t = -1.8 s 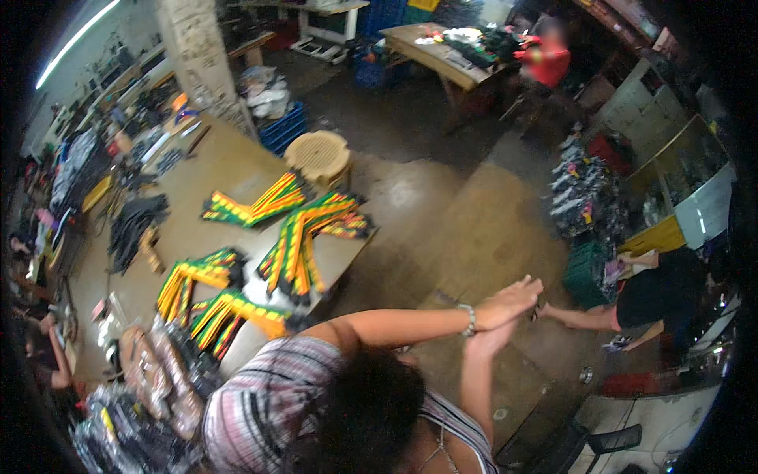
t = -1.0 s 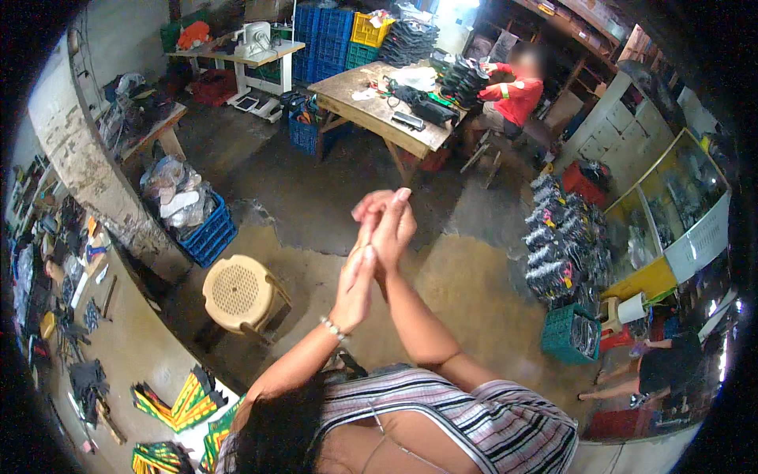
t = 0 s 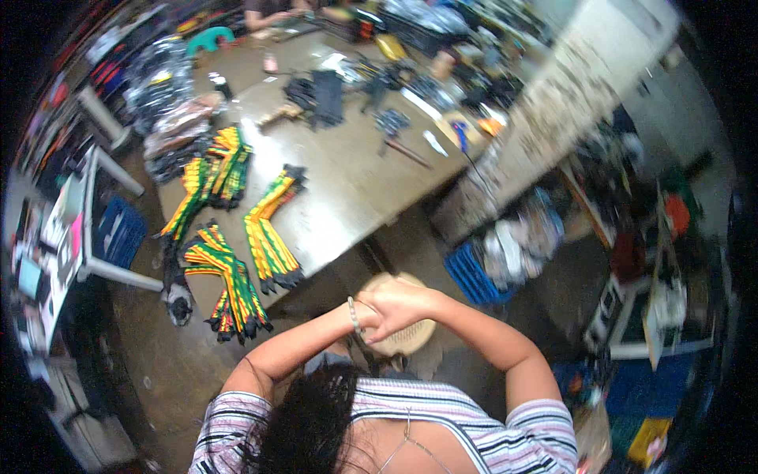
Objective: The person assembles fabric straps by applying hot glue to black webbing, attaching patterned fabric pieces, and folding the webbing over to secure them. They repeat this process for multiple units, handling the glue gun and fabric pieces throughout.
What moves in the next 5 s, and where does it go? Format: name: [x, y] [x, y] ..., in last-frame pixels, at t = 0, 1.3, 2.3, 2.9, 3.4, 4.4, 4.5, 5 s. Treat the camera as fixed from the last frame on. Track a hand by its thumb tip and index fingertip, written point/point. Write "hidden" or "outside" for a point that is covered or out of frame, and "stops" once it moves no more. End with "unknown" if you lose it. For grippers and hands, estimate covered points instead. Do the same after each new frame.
left hand: [412, 309]/[395, 315] [404, 146]/[397, 168] [403, 98]/[379, 80] [348, 115]/[360, 117] [355, 140]/[372, 131] [338, 128]/[351, 131] [369, 134]/[369, 117] [354, 137]/[368, 128]
right hand: [372, 344]/[372, 308] [386, 188]/[380, 185] [397, 59]/[389, 72] [345, 124]/[331, 124] [324, 126]/[327, 128] [399, 126]/[383, 101] [388, 114]/[365, 103] [368, 174]/[355, 174]

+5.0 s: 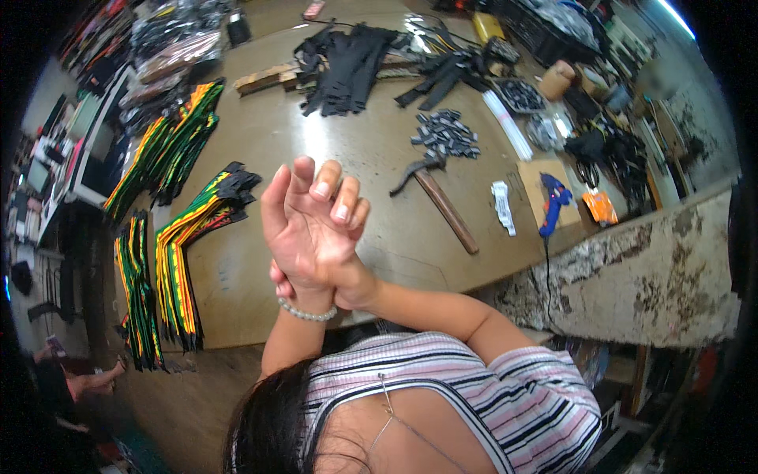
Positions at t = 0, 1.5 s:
left hand: [272, 177]/[307, 161] [224, 460]/outside
right hand: [294, 273]/[274, 255] [491, 190]/[499, 193]

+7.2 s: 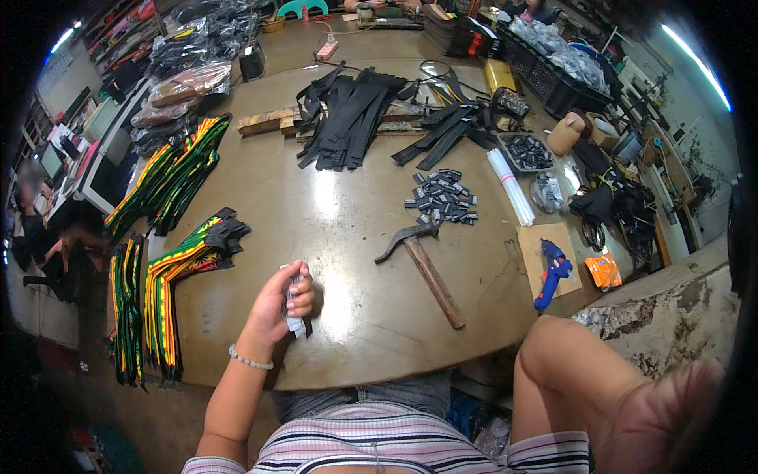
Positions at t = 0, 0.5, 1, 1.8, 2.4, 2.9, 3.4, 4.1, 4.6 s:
blue hot glue gun: [554, 270] [554, 270] [554, 270] [554, 270] [554, 270] [554, 270] [572, 240] [377, 281] [367, 264]
small white wrapper: [293, 308] [317, 155] [306, 208] [293, 308] [334, 378] [318, 388] [323, 392] stops
black webbing strip: hidden hidden hidden [340, 213] [351, 272] [331, 291] [333, 300] [338, 291] [335, 287]
left hand: [294, 260]/[302, 273] [333, 155]/[330, 153] [341, 129]/[328, 125] [309, 305]/[313, 307] [345, 377]/[328, 377] [334, 384]/[331, 373] [333, 387]/[331, 380] stops

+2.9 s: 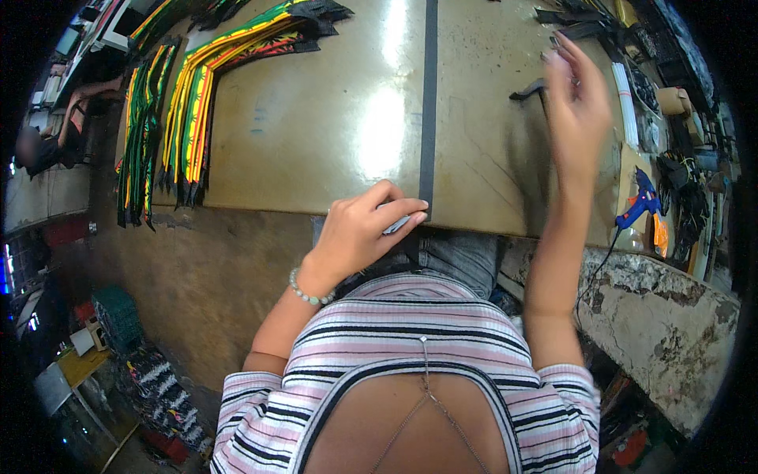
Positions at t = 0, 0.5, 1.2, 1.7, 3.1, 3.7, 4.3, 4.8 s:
blue hot glue gun: [642, 201] [653, 189] [501, 116] [493, 94] [648, 195] stops
small white wrapper: [397, 224] [399, 231] [404, 238] [402, 237] [271, 50] [390, 108] [407, 120] [399, 121]
black webbing strip: [429, 113] [427, 123] [435, 115] [433, 110] [431, 95] stops
green, yellow and red V-shaped fabric strap: hidden hidden hidden hidden [494, 30] [430, 115] stops
left hand: [419, 223]/[421, 207] [413, 226]/[416, 217] [417, 231]/[418, 221] [415, 231]/[417, 221] [365, 31]/[343, 4] [417, 113]/[394, 111] [418, 122]/[417, 109] [413, 118]/[416, 105]
right hand: [551, 67]/[565, 61] [638, 176]/[642, 183] [493, 129]/[509, 106] [485, 114]/[495, 85] [564, 70]/[557, 22] [452, 122]/[455, 112] [437, 134]/[428, 108] [646, 196]/[654, 212]

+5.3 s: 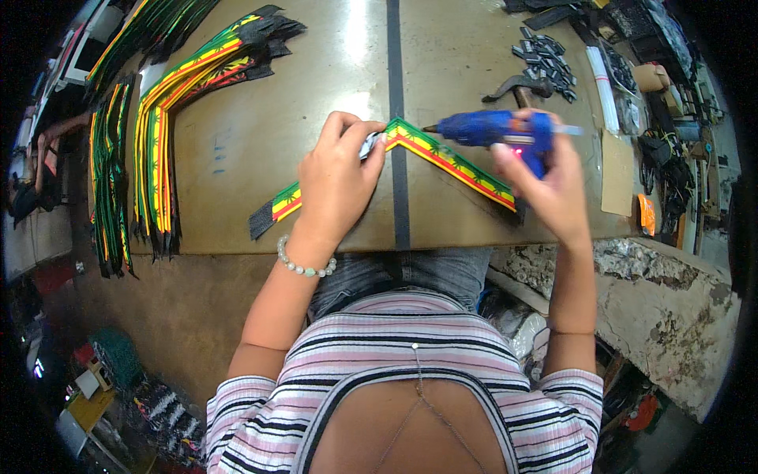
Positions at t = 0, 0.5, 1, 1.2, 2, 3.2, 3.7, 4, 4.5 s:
blue hot glue gun: [503, 132] [467, 112] [469, 135] [468, 147] [637, 191] stops
small white wrapper: [371, 145] [371, 146] [369, 142] [368, 140] [367, 161] [369, 172] [372, 175] [378, 182] [390, 254]
black webbing strip: [396, 107] [396, 107] [396, 107] [396, 107] [396, 107] [396, 107] [396, 107] [396, 107] [408, 145]
green, yellow and red V-shaped fabric strap: [397, 132] [397, 130] [397, 131] [397, 130] [398, 142] [400, 154] [402, 157] [405, 167] [405, 165]
small black label tag: hidden hidden hidden hidden hidden hidden [560, 115] [414, 173] [411, 170]
left hand: [381, 140]/[378, 131] [383, 140]/[379, 131] [383, 136]/[378, 129] [382, 137]/[378, 128] [382, 153]/[381, 138] [385, 164]/[384, 153] [386, 169]/[384, 158] [391, 179]/[389, 166] [389, 249]/[400, 230]
right hand: [510, 148]/[523, 119] [457, 129]/[480, 102] [460, 153]/[483, 122] [457, 165]/[479, 132] [611, 136]/[612, 125] [571, 80]/[573, 79] [562, 113]/[558, 106] [422, 169]/[424, 158] [417, 169]/[418, 162]

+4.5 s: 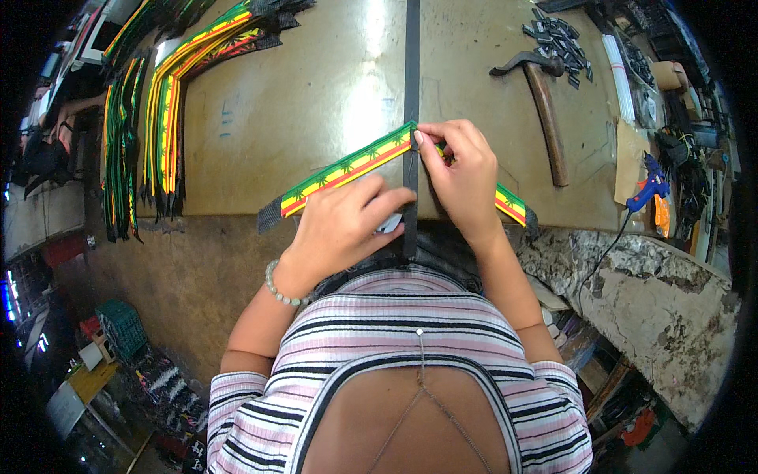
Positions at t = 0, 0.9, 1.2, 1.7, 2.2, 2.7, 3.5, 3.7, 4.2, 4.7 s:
wooden-handled hammer: [547, 118] [547, 118] [547, 118] [547, 118] [547, 118] [547, 118] [433, 164] [499, 91] [527, 100] [527, 100]
small white wrapper: [390, 223] [379, 133] [381, 134] [387, 150] [387, 150] [394, 146] [356, 157] [355, 141] [366, 132] [364, 134]
black webbing strip: [411, 113] [412, 99] [413, 90] [411, 71] [410, 74] [411, 67] [410, 53] stops
green, yellow and red V-shaped fabric strap: [410, 135] [410, 145] [412, 139] [413, 138] [411, 138] [412, 139] [402, 142] [405, 135] [390, 125] [387, 129]
left hand: [390, 219]/[400, 198] [407, 150]/[387, 132] [411, 150]/[390, 130] [408, 152]/[409, 124] [406, 146]/[410, 122] [411, 143]/[409, 121] [365, 155]/[364, 140] [373, 137]/[379, 112] [377, 128]/[385, 103] [382, 128]/[385, 104]
right hand: [422, 139]/[424, 132] [416, 153]/[424, 125] [407, 106]/[424, 107] [432, 102]/[443, 87] [455, 167]/[429, 143] [505, 117]/[515, 90] [434, 195]/[445, 146] [493, 123]/[507, 83] [401, 148]/[398, 140] [407, 150]/[405, 135]

